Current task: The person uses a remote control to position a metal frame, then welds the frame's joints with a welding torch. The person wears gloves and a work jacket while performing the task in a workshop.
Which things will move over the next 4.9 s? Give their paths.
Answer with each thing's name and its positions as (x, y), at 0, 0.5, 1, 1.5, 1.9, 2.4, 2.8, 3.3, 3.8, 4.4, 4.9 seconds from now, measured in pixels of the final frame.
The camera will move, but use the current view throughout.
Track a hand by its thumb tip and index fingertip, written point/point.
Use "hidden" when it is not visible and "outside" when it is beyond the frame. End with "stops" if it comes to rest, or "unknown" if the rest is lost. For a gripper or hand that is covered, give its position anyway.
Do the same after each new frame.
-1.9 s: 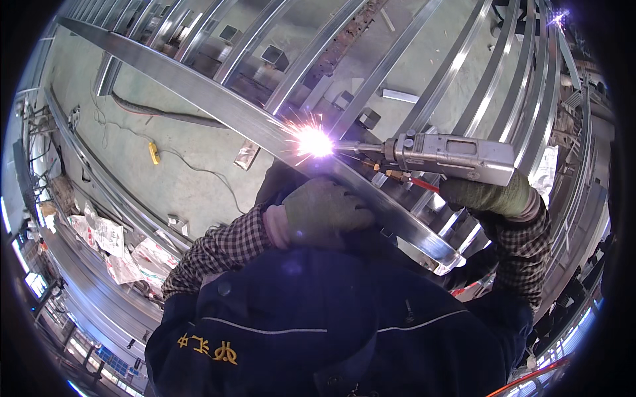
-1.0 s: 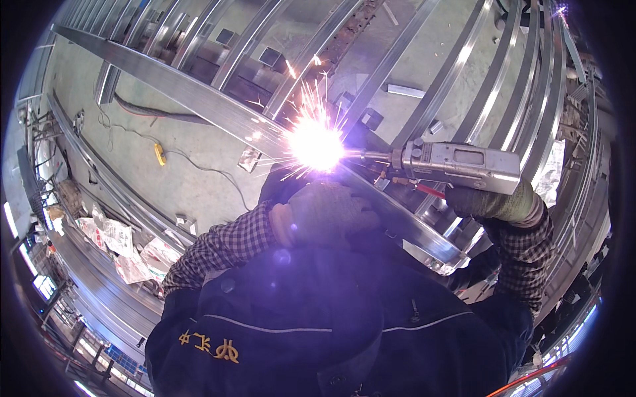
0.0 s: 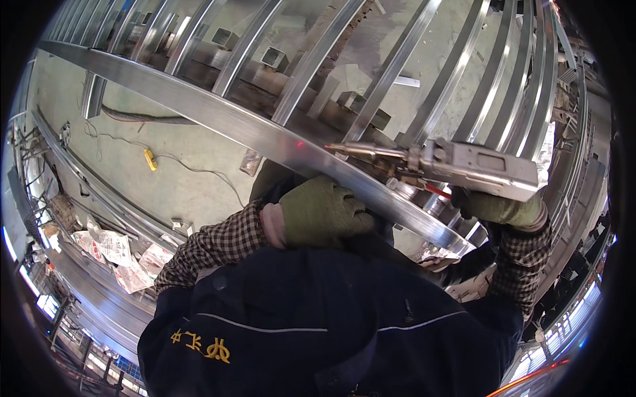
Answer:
silver laser welding torch: (469, 167) (435, 130) (434, 131) (437, 134) (442, 138) (444, 139) (453, 123) (355, 57) (359, 61) (373, 67) (385, 76)
black sleeved torch cable: (378, 248) (363, 233) (367, 233) (368, 235) (368, 234) (367, 234) (364, 234) (363, 224) (358, 228) stops
left hand: (345, 242)/(371, 221) (326, 232)/(350, 209) (332, 234)/(354, 208) (339, 231)/(351, 208) (343, 227)/(360, 207) (342, 213)/(360, 203) (331, 233)/(356, 209) (335, 221)/(350, 206) (336, 218)/(351, 208) stops
right hand: (462, 203)/(457, 182) (434, 176)/(415, 133) (431, 175)/(414, 135) (435, 178)/(426, 137) (440, 181)/(430, 143) (444, 178)/(434, 146) (444, 176)/(426, 130) (365, 103)/(344, 69) (364, 101)/(348, 77) (379, 113)/(368, 96) (390, 116)/(381, 98)

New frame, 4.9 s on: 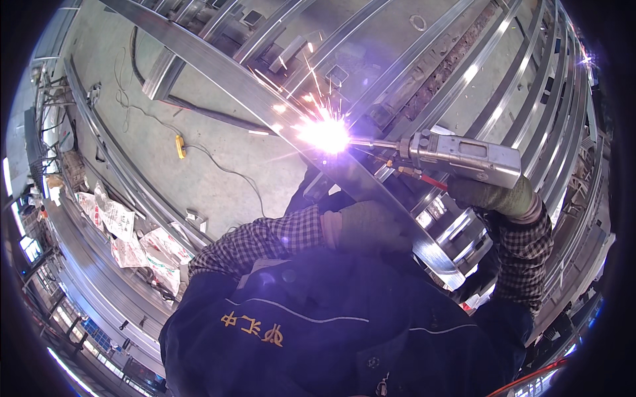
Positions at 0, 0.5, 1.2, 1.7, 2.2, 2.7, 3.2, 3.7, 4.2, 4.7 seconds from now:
silver laser welding torch: (460, 157) (462, 130) (408, 79) (414, 83) (415, 86) (424, 91) (390, 41) (343, 13) (344, 9) (355, 14)
black sleeved torch cable: (405, 266) (411, 268) (484, 257) (481, 260) (482, 259) (486, 255) (490, 233) (490, 211) stops
left hand: (393, 252)/(403, 247) (389, 257)/(402, 249) (396, 253)/(401, 250) (393, 255)/(397, 251) (391, 255)/(395, 250) (394, 254)/(397, 250) (402, 253)/(411, 250) (407, 254)/(418, 249) stops
right hand: (456, 188)/(453, 173) (457, 169)/(449, 150) (418, 120)/(402, 91) (415, 114)/(419, 114) (417, 121)/(414, 109) (423, 131)/(418, 118) (402, 75)/(401, 79) (345, 41)/(355, 49) (345, 40)/(356, 48) (353, 49)/(358, 46)

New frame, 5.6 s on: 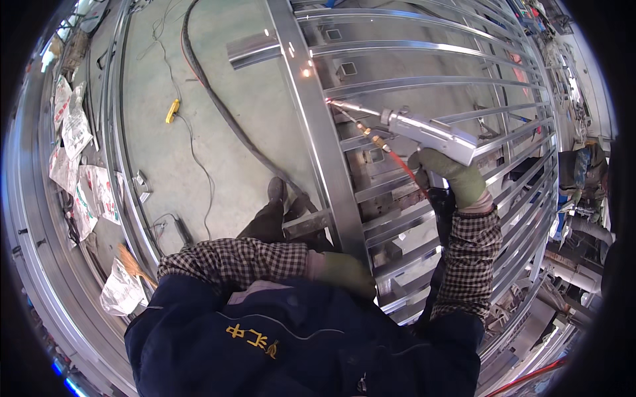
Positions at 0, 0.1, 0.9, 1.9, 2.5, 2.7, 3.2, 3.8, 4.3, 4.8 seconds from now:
silver laser welding torch: (427, 133) (431, 135) (339, 104) (398, 90) (397, 103) (397, 107) (398, 115) (396, 114) (397, 128) (388, 69)
black sleeved torch cable: (435, 288) (437, 289) (209, 251) (266, 170) (296, 155) (298, 150) (301, 149) (300, 152) (299, 152) (272, 130)
left hand: (355, 297)/(367, 294) (353, 298)/(365, 295) (167, 231)/(173, 213) (245, 170)/(288, 149) (272, 154)/(311, 145) (280, 147)/(310, 144) (290, 146)/(316, 146) (291, 144)/(309, 151) (294, 152)/(316, 152) (247, 128)/(286, 123)
right hand: (422, 157)/(417, 153) (427, 157)/(423, 156) (319, 135)/(326, 135) (388, 101)/(387, 100) (383, 119)/(380, 108) (383, 122)/(381, 111) (384, 130)/(380, 114) (385, 130)/(383, 122) (384, 146)/(382, 136) (375, 82)/(375, 81)

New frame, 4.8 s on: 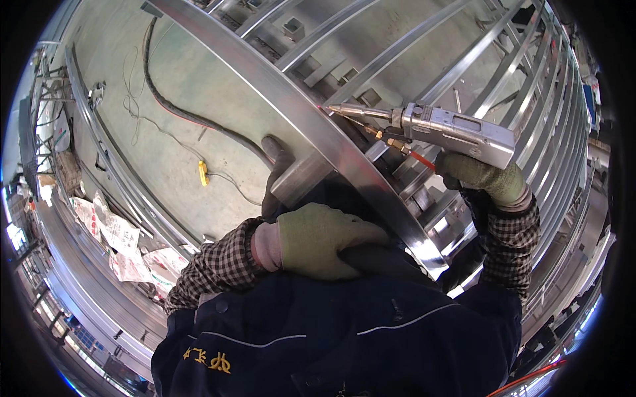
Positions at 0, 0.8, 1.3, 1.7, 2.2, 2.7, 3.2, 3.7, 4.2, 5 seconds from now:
black sleeved torch cable: (378, 260) (376, 244) stops
left hand: (359, 272)/(382, 239) (359, 255)/(382, 224) (360, 251)/(379, 224) (360, 254)/(380, 223) (362, 254)/(382, 223) (363, 251)/(383, 225) (357, 254)/(381, 223) (360, 254)/(382, 220) (363, 248)/(382, 223) (364, 254)/(383, 222)
right hand: (450, 164)/(443, 147) (442, 160)/(430, 129) (440, 160)/(437, 154) (441, 163)/(437, 151) (441, 166)/(432, 143) (443, 170)/(439, 159) (444, 169)/(435, 148) (440, 165)/(437, 149) (439, 164)/(436, 155) (444, 164)/(442, 161)

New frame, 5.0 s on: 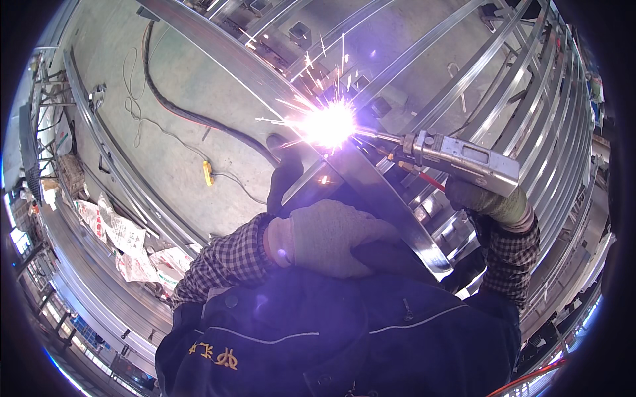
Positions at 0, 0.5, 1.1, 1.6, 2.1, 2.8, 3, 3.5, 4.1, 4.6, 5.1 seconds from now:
silver laser welding torch: (462, 161) (469, 159) (418, 85) (417, 86) (420, 90) (428, 97) (428, 98) (442, 195) (436, 237) stops
black sleeved torch cable: (386, 258) (384, 256) (354, 253) (348, 249) (350, 246) (352, 246) (351, 248) (336, 284) (349, 308) stops
left hand: (374, 272)/(393, 239) (366, 268)/(391, 235) (331, 265)/(355, 229) (329, 261)/(352, 228) (334, 258)/(354, 225) (333, 259)/(356, 227) (332, 261)/(355, 228) (311, 288)/(340, 265) (324, 309)/(349, 290) stops
right hand: (455, 183)/(454, 179) (457, 188)/(454, 174) (415, 125)/(405, 104) (415, 118)/(409, 101) (415, 124)/(409, 113) (422, 136)/(419, 127) (422, 137)/(417, 125) (426, 234)/(436, 195) (416, 264)/(431, 226) (416, 259)/(430, 213) (413, 265)/(423, 219)

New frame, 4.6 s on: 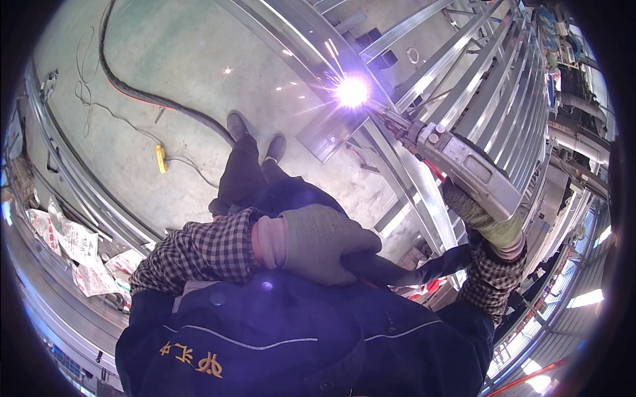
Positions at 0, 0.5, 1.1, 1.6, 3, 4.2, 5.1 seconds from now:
silver laser welding torch: (463, 169) (464, 169) (462, 171) (465, 175) (464, 184) (473, 191) outside
black sleeved torch cable: (378, 269) (379, 268) (381, 270) (384, 270) (386, 269) (349, 258) (282, 107)
left hand: (354, 276)/(364, 253) (355, 278)/(367, 251) (358, 277)/(367, 253) (360, 278)/(369, 253) (365, 275)/(372, 253) (324, 266)/(353, 238) (232, 119)/(290, 76)
right hand: (448, 195)/(455, 149) (447, 200)/(453, 152) (448, 202)/(453, 156) (449, 204)/(454, 158) (450, 208)/(455, 174) (451, 212)/(453, 194) outside

